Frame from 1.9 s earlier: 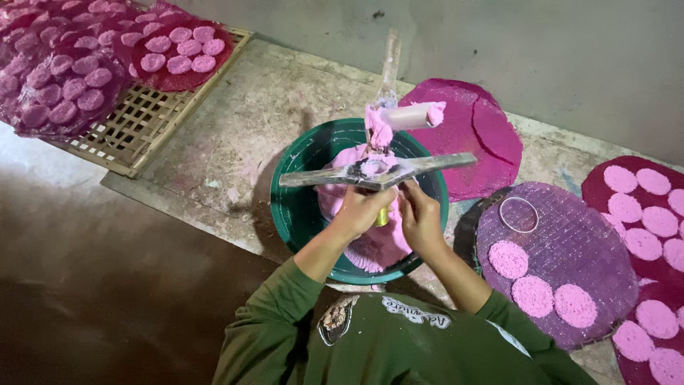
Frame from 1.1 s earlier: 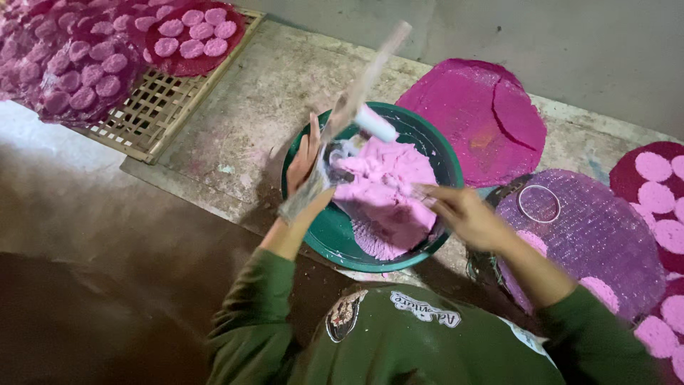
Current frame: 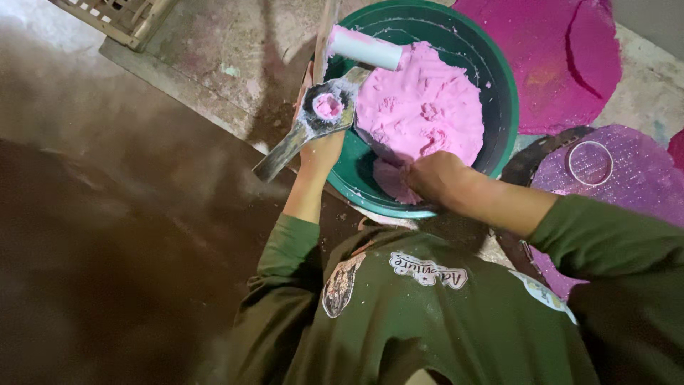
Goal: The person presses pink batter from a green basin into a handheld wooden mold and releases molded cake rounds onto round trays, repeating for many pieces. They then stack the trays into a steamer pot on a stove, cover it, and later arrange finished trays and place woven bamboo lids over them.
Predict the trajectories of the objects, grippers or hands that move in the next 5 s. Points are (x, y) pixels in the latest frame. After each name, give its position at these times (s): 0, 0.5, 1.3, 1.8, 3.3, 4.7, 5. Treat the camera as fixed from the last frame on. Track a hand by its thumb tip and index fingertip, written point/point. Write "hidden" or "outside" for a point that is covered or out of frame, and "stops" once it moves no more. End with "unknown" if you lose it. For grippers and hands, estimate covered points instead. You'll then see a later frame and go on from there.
wooden dough mold with brass cylinder: (325, 110) (359, 120) (372, 138) (375, 144) (334, 85) (528, 203) (668, 261)
wooden press handle with white plunger: (329, 41) (381, 52) (416, 86) (441, 86) (382, 12) (581, 246) outside
flat dough spatula: (391, 154) (471, 176) (465, 139) (442, 136) (412, 166) hidden (466, 192)
round purple mesh tray: (609, 203) (609, 203) (609, 203) (609, 203) (609, 203) (609, 203) (570, 217)
left hand: (350, 102)/(312, 66) (388, 123)/(356, 72) (400, 144)/(401, 117) (400, 147)/(401, 101) (358, 103)/(360, 98) (503, 200)/(522, 168) (518, 162)/(508, 143)
right hand: (420, 178)/(422, 175) (512, 193)/(489, 177) (537, 167)/(520, 150) (493, 166)/(494, 154) (442, 175)/(434, 154) (528, 304)/(541, 254) (597, 343)/(638, 314)

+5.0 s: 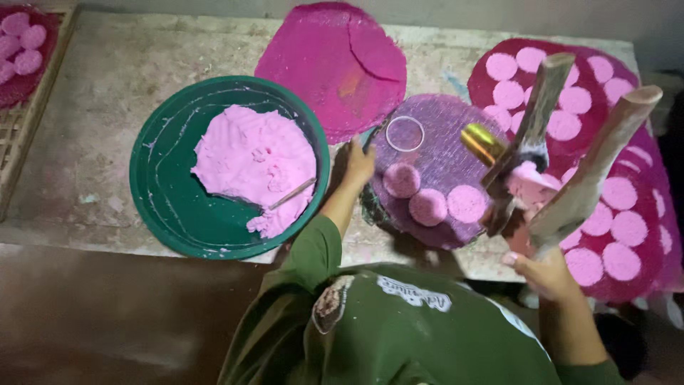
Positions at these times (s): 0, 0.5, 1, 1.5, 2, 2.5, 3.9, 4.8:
wooden dough mold with brass cylinder: (513, 166) (490, 164) (480, 172) (423, 211) (459, 187) (416, 224) (386, 189) (401, 173)
wooden press handle with white plunger: (572, 192) (546, 183) (534, 195) (478, 203) (518, 191) (457, 201) (404, 176) (420, 163)
white plastic ring: (404, 134) (404, 134) (386, 185) (389, 186) stops
round purple mesh tray: (438, 169) (423, 169) (421, 170) (436, 170) (425, 175) (426, 163) stops
left hand: (377, 146)/(364, 136) (367, 200)/(352, 178) (381, 220)/(389, 204) (385, 167)/(358, 138) (365, 184)/(353, 166) (362, 151)/(385, 127) (333, 133)/(340, 133) (346, 128)/(372, 128)
right hand: (506, 258)/(522, 217) (499, 246)/(503, 206) (491, 254)/(494, 215) (498, 259)/(469, 235) (514, 245)/(478, 222) (485, 223)/(467, 253) (427, 195)/(429, 206) (443, 184)/(436, 185)

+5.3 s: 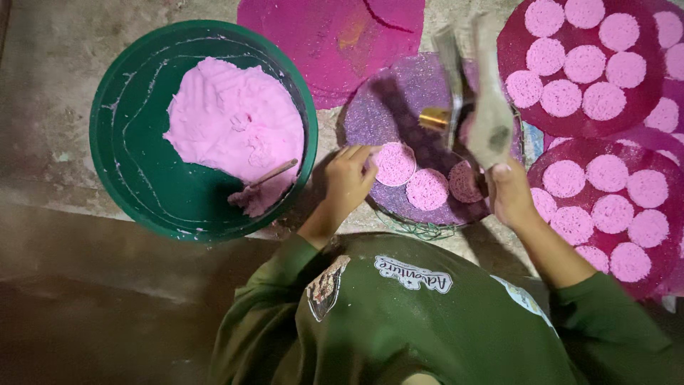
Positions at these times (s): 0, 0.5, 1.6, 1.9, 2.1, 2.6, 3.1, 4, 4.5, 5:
wooden dough mold with brass cylinder: (454, 121) (533, 156) (535, 152) (535, 152) (536, 147) (520, 148) (412, 159) (391, 126) (394, 129) (395, 113)
wooden press handle with white plunger: (492, 126) (574, 172) (569, 175) (567, 173) (569, 170) (554, 169) (432, 141) (401, 108) (404, 111) (410, 98)
white plastic ring: (392, 164) (396, 166) (394, 163) (395, 150) (382, 111) (385, 136) (385, 138) stops
left hand: (376, 163)/(378, 149) (415, 155)/(399, 140) (394, 185)/(384, 127) (394, 175)/(379, 118) (373, 122)/(347, 78) (369, 167)/(384, 155) (340, 75)/(372, 76) (307, 58)/(336, 77) (311, 69)/(337, 83) (327, 55)/(351, 63)
right hand: (506, 170)/(476, 156) (559, 223)/(524, 189) (556, 220)/(523, 189) (555, 219)/(523, 187) (558, 213)/(526, 183) (547, 212)/(514, 181) (458, 152)/(458, 191) (427, 124)/(443, 133) (428, 125)/(444, 137) (438, 111)/(446, 122)

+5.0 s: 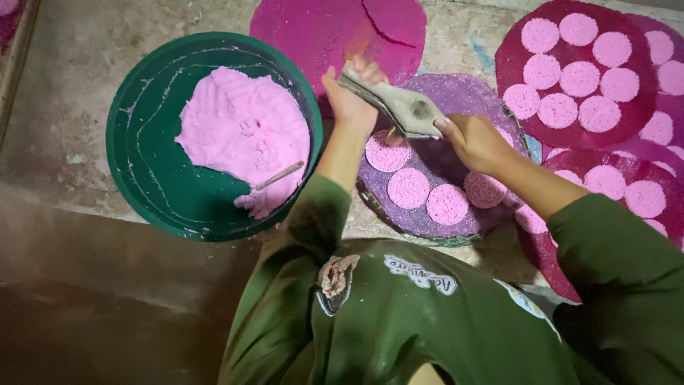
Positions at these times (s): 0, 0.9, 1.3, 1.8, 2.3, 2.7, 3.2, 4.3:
wooden dough mold with brass cylinder: (399, 124) (467, 120) (494, 129) (492, 133) (499, 132) (506, 138) (507, 139) (531, 133)
wooden press handle with white plunger: (413, 110) (489, 122) (517, 131) (515, 136) (521, 138) (526, 146) (528, 148) (552, 139)
white plastic ring: (387, 151) (387, 148) (384, 150) (384, 150) (384, 148) (384, 149) (385, 148) (287, 69)
left hand: (333, 69)/(357, 76) (406, 163)/(386, 126) (402, 134)/(397, 135) (365, 155)/(369, 152) (373, 172)/(372, 112) (380, 176)/(379, 114) (382, 174)/(383, 115) (291, 96)/(289, 92)
right hand: (440, 122)/(448, 133) (505, 156)/(474, 158) (524, 171)/(489, 172) (522, 172)/(487, 181) (528, 174)/(491, 176) (533, 181)/(493, 183) (534, 183)/(495, 183) (550, 175)/(514, 174)

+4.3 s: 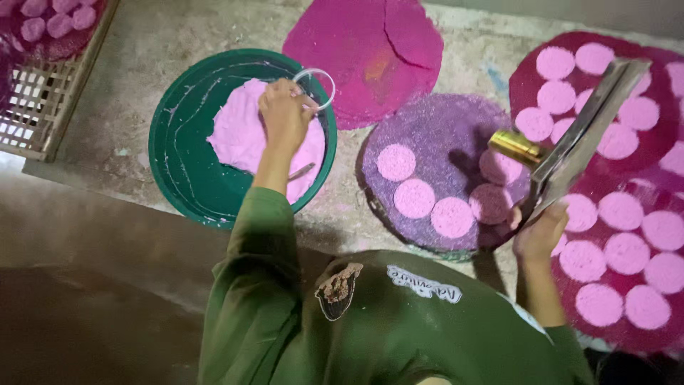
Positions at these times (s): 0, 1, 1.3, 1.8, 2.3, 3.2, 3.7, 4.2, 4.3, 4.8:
wooden dough mold with brass cylinder: (547, 161) (586, 218) (500, 190) (320, 255) (189, 192) (200, 177) (226, 174) (224, 169) (230, 174) (208, 172)
wooden press handle with white plunger: (569, 169) (614, 229) (523, 188) (341, 259) (306, 165) (196, 121) (231, 116) (231, 118) (248, 114) (219, 102)
flat dough spatula: (299, 173) (299, 173) (299, 173) (299, 173) (290, 174) (277, 176) (264, 160) (213, 161) (198, 155) (192, 139)
white plastic ring: (313, 89) (453, 178) (456, 165) stops
left hand: (315, 113)/(314, 109) (446, 200)/(443, 196) (439, 214)/(457, 179) (317, 252)/(348, 222) (197, 211)/(228, 199) (222, 165)/(201, 152) (238, 164)/(205, 135) (247, 165)/(235, 142) (240, 165)/(221, 135) (218, 158)/(190, 121)
right hand: (565, 204)/(529, 202) (601, 266)/(553, 256) (514, 231)/(513, 231) (352, 243)/(357, 209) (338, 117)/(323, 113) (333, 179)/(317, 173) (320, 158)/(304, 142) (295, 150)/(280, 139) (276, 152)/(263, 141) (286, 139)/(261, 120)

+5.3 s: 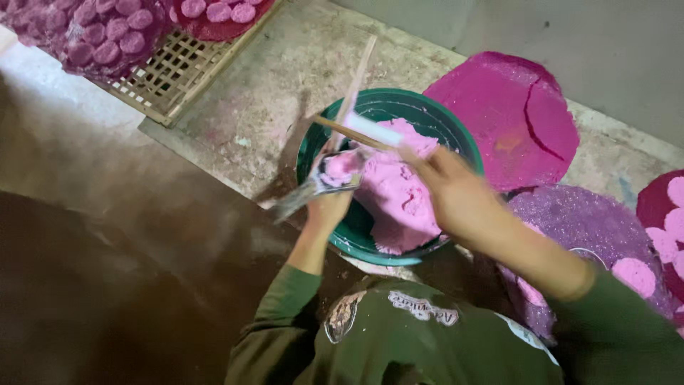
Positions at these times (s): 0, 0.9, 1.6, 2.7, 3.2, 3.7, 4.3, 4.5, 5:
wooden dough mold with brass cylinder: (337, 172) (332, 161) (357, 184) (332, 154) (303, 133) (413, 225) (485, 302) (534, 285) (598, 331)
wooden press handle with white plunger: (346, 115) (327, 95) (391, 142) (340, 102) (305, 89) (524, 201) (538, 311) (632, 331) (674, 352)
flat dough spatula: (369, 139) (395, 162) (378, 184) (377, 189) (375, 195) (376, 210) (378, 233) stops
left hand: (356, 169)/(341, 148) (354, 161)/(335, 136) (381, 191)/(371, 152) (345, 158)/(327, 123) (322, 137)/(293, 115) (436, 252)/(452, 221) (478, 318)/(507, 290) (529, 310)/(541, 285) (577, 252)/(605, 245)
right hand: (435, 194)/(405, 150) (422, 180)/(409, 158) (406, 196)/(388, 183) (399, 206)/(389, 182) (404, 214)/(386, 194) (553, 194)/(527, 142) (544, 355)/(589, 280) outside/(568, 341) outside/(623, 384)

